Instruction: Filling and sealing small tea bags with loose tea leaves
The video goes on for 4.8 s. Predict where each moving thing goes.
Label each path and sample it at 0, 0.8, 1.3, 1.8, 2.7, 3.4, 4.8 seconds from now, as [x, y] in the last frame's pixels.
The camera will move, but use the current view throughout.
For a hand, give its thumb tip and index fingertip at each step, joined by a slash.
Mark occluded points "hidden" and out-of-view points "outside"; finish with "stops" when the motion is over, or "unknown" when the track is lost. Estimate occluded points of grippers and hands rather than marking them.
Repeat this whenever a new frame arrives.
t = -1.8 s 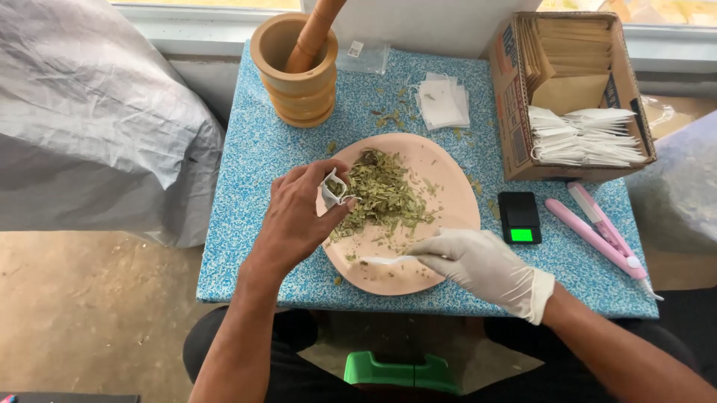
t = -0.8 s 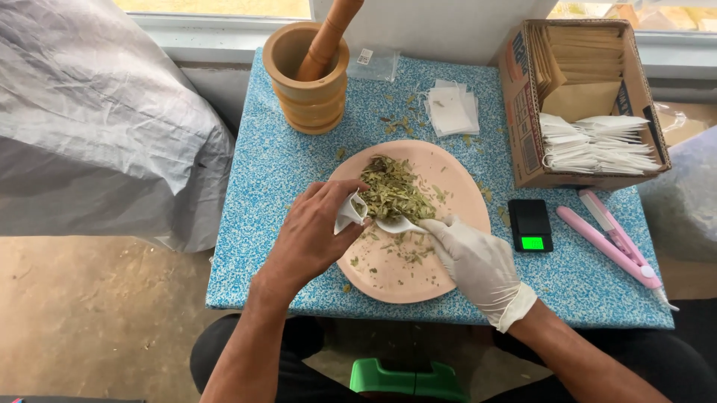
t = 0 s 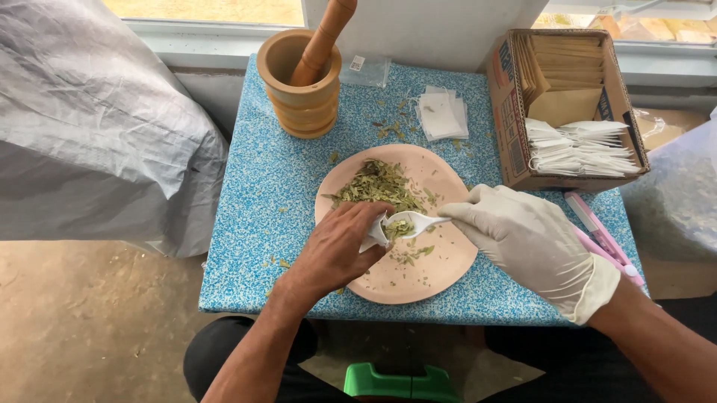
white tea bag: [375, 233] [375, 232] [368, 231] [372, 217] [412, 207] [415, 205] [518, 186]
white plastic spoon: [423, 223] [407, 210] [416, 213] [402, 242] [411, 240] stops
left hand: [387, 248]/[392, 210] [389, 244]/[388, 199] [389, 237]/[389, 195] [391, 224]/[383, 172] [397, 221]/[397, 172] [391, 209]/[398, 199] [377, 189]/[378, 156]
right hand: [458, 226]/[439, 209] [464, 202]/[445, 214] [452, 220]/[434, 206] [429, 251]/[416, 236] [429, 209]/[428, 202] [431, 201]/[433, 195] [532, 201]/[534, 193]

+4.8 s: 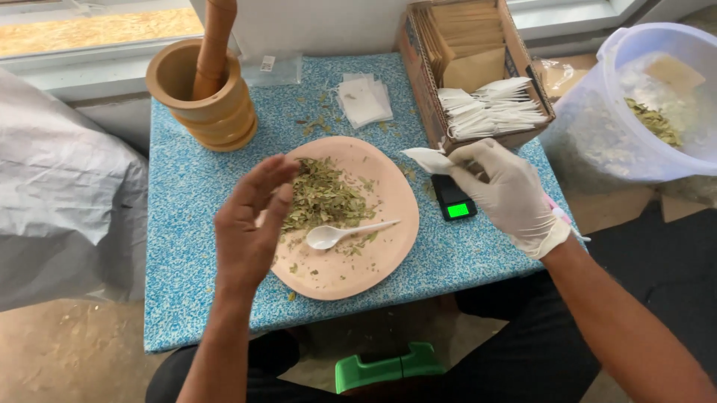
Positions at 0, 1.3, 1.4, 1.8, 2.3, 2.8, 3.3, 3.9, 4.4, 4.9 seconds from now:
white tea bag: [428, 160] [455, 175] [455, 175] [455, 175] [440, 174] [426, 190] [345, 188] [386, 183] [375, 211] [370, 204]
left hand: [289, 192]/[283, 158] [285, 183]/[290, 175] [288, 184]/[290, 175] [287, 183]/[291, 176] [281, 179]/[292, 173] [352, 215]/[357, 188] [332, 205]/[345, 206] [383, 233]/[354, 175] [364, 225]/[367, 217] [366, 220]/[365, 213]
right hand: [451, 170]/[450, 162] [475, 141]/[458, 143] [464, 152]/[447, 157] [443, 170]/[432, 152] [435, 202]/[434, 174] [423, 181]/[424, 178] [393, 176]/[383, 134] [380, 197]/[356, 168] [382, 203]/[366, 162] [382, 202]/[361, 169]

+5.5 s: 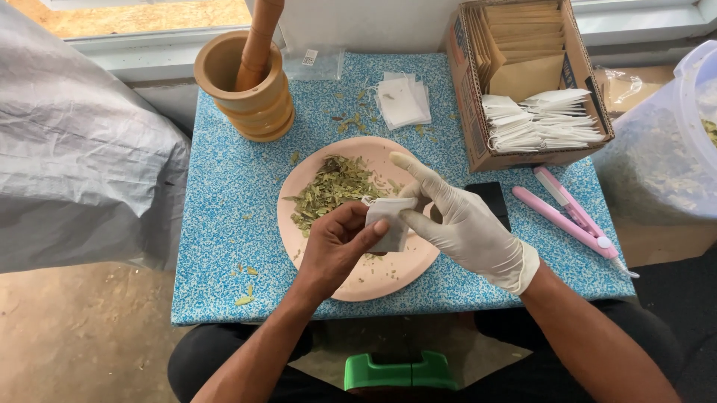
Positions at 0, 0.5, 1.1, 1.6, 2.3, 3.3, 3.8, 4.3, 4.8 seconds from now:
white tea bag: [389, 223] [266, 167] [295, 196] [315, 208] [354, 222] [332, 187] [373, 202] [421, 185] [474, 194]
white plastic spoon: hidden [367, 234] [419, 172] [404, 191] [404, 205] [369, 234] [390, 241] stops
left hand: [384, 226]/[385, 216] [256, 168]/[267, 152] [279, 195]/[288, 179] [297, 208]/[314, 191] [339, 221]/[357, 201] [321, 195]/[323, 169] [361, 215]/[368, 186] [353, 210]/[358, 176] [302, 193]/[296, 153]
right hand: [402, 216]/[396, 158] [390, 247]/[395, 228] [447, 175]/[448, 169] [436, 186]/[429, 186] [445, 196]/[431, 186] [392, 241]/[394, 229] [390, 211]/[390, 203] [449, 200]/[442, 192] [494, 216]/[495, 200]

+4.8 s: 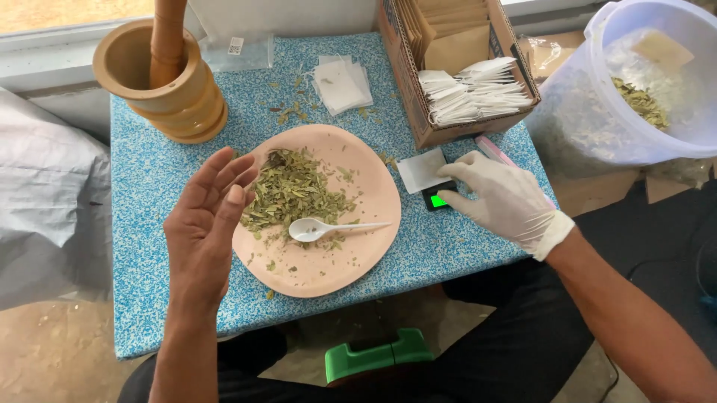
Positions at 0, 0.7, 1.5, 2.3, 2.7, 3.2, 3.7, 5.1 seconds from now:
white tea bag: [422, 170] [430, 169] [421, 173] [409, 163] [322, 208] [327, 212] [279, 190] [312, 188]
pink heat sealer: [499, 157] [499, 157] [499, 157] [499, 157] [499, 157] [499, 157] [499, 157] [347, 188]
left hand: [240, 192]/[227, 150] [223, 190]/[208, 152] [222, 189]/[213, 158] [252, 204]/[259, 175] [328, 230]/[326, 211] [328, 225]/[320, 208] [274, 202]/[273, 193] [290, 200]/[315, 197]
right hand: [443, 189]/[442, 174] [464, 121]/[450, 116] [430, 203]/[427, 163] [430, 156]/[433, 147] [343, 192]/[345, 186] [341, 207]/[344, 203] [515, 180]/[531, 151] [357, 209]/[342, 175]

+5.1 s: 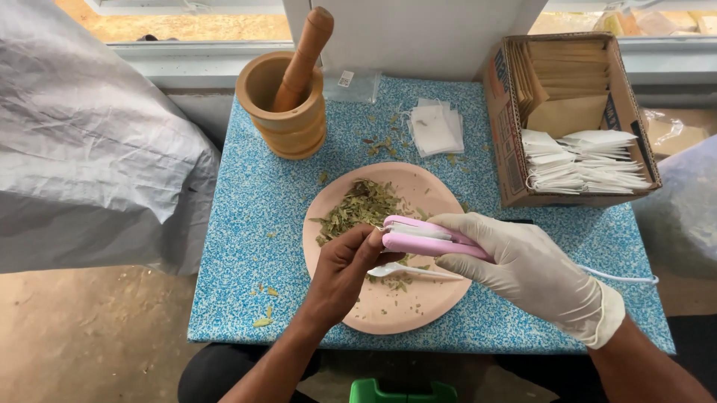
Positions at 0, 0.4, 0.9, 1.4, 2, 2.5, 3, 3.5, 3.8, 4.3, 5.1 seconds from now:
white tea bag: [401, 232] [412, 236] [408, 243] [407, 256] [402, 259] [412, 257] [411, 261] [411, 255] [416, 253] [426, 236] [421, 245]
pink heat sealer: [437, 240] [442, 242] [443, 246] [438, 257] [437, 262] [456, 239] [450, 239] [445, 241] [456, 239] [468, 222] [457, 229]
left hand: [380, 239]/[400, 240] [380, 238]/[399, 245] [370, 235]/[388, 246] [364, 232]/[381, 241] [375, 232]/[381, 216] [396, 255]/[391, 221] [394, 254]/[393, 241] [392, 248]/[396, 234] [407, 247]/[399, 228] [414, 222]/[410, 209] [407, 232]/[408, 215]
right hand: [442, 262]/[430, 223] [443, 266]/[430, 228] [444, 272]/[431, 235] [442, 285]/[428, 246] [434, 286]/[422, 256] [442, 259]/[431, 236] [438, 260]/[431, 229] [438, 260]/[429, 228] [445, 253]/[438, 219] [456, 236]/[452, 200] [454, 247]/[446, 208]

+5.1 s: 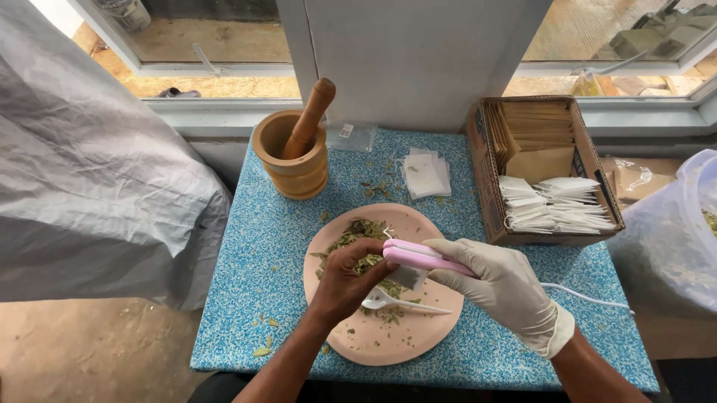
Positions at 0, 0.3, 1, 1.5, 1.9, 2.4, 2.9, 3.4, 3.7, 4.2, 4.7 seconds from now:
white tea bag: [407, 275] [404, 277] [407, 279] [404, 284] [405, 285] [402, 285] [399, 265] [389, 257] [378, 248] [395, 277] [394, 291]
pink heat sealer: [429, 257] [424, 260] [424, 261] [421, 264] [422, 265] [424, 263] [444, 261] [578, 280] [573, 288] [568, 304] [568, 304]
left hand: [394, 264]/[396, 249] [396, 264]/[394, 255] [396, 266]/[394, 255] [395, 267]/[393, 260] [394, 269]/[393, 261] [395, 269]/[395, 260] [389, 263]/[386, 259] [377, 255]/[374, 252] [364, 248]/[363, 247] [381, 273]/[378, 270] [386, 291]/[381, 284]
right hand: [434, 278]/[428, 243] [428, 274]/[425, 242] [428, 275]/[423, 245] [427, 277]/[421, 247] [430, 276]/[421, 251] [429, 274]/[422, 250] [445, 274]/[445, 241] [573, 293]/[581, 270] [570, 302]/[584, 277] [562, 282]/[554, 263] [388, 291]/[380, 271]

